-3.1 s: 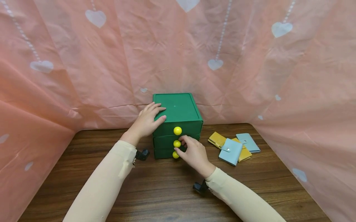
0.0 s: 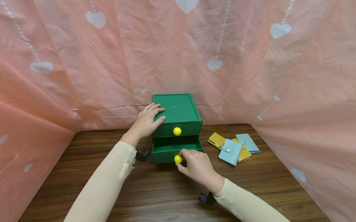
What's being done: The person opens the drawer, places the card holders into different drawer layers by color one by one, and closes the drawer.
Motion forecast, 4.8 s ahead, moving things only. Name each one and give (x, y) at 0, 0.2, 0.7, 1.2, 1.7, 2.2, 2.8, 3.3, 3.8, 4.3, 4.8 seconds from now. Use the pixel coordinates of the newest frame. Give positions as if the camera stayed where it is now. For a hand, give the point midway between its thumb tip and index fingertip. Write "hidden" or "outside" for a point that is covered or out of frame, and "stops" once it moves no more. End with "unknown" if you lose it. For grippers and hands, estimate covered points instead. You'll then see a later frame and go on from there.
right hand: (182, 161) (182, 163) (183, 166) (182, 167) (182, 167) (185, 164) (191, 159) (198, 152) (210, 143) (217, 140) (222, 143)

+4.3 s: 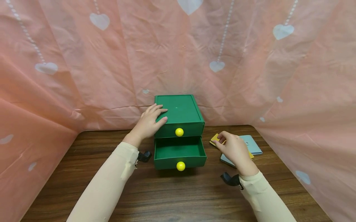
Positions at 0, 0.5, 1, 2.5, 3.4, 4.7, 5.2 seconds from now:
light blue card holder: (227, 160) (227, 160) (227, 160) (227, 152) (227, 151) (230, 146) (233, 139)
right hand: (220, 141) (224, 144) (229, 144) (230, 148) (232, 152) (234, 145) (237, 137)

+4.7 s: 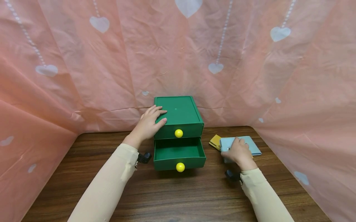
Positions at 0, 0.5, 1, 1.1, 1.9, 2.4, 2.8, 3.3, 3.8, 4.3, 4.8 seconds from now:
light blue card holder: (228, 146) (231, 138) (232, 131) (232, 131) (231, 126) (228, 125) (223, 123) (215, 123) (207, 125) (201, 130) (197, 135)
right hand: (233, 146) (236, 138) (237, 131) (237, 130) (236, 125) (233, 123) (227, 122) (219, 122) (211, 124) (204, 129) (199, 135)

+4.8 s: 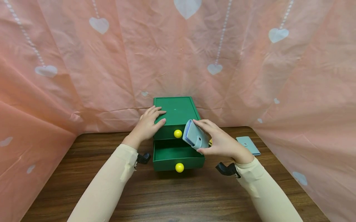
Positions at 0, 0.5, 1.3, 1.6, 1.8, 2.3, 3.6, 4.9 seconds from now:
light blue card holder: (196, 136) (194, 143) (193, 146) (192, 147) (190, 148) (185, 148) stops
right hand: (198, 135) (196, 142) (197, 146) (195, 148) (193, 149) (189, 148) (194, 143) unknown

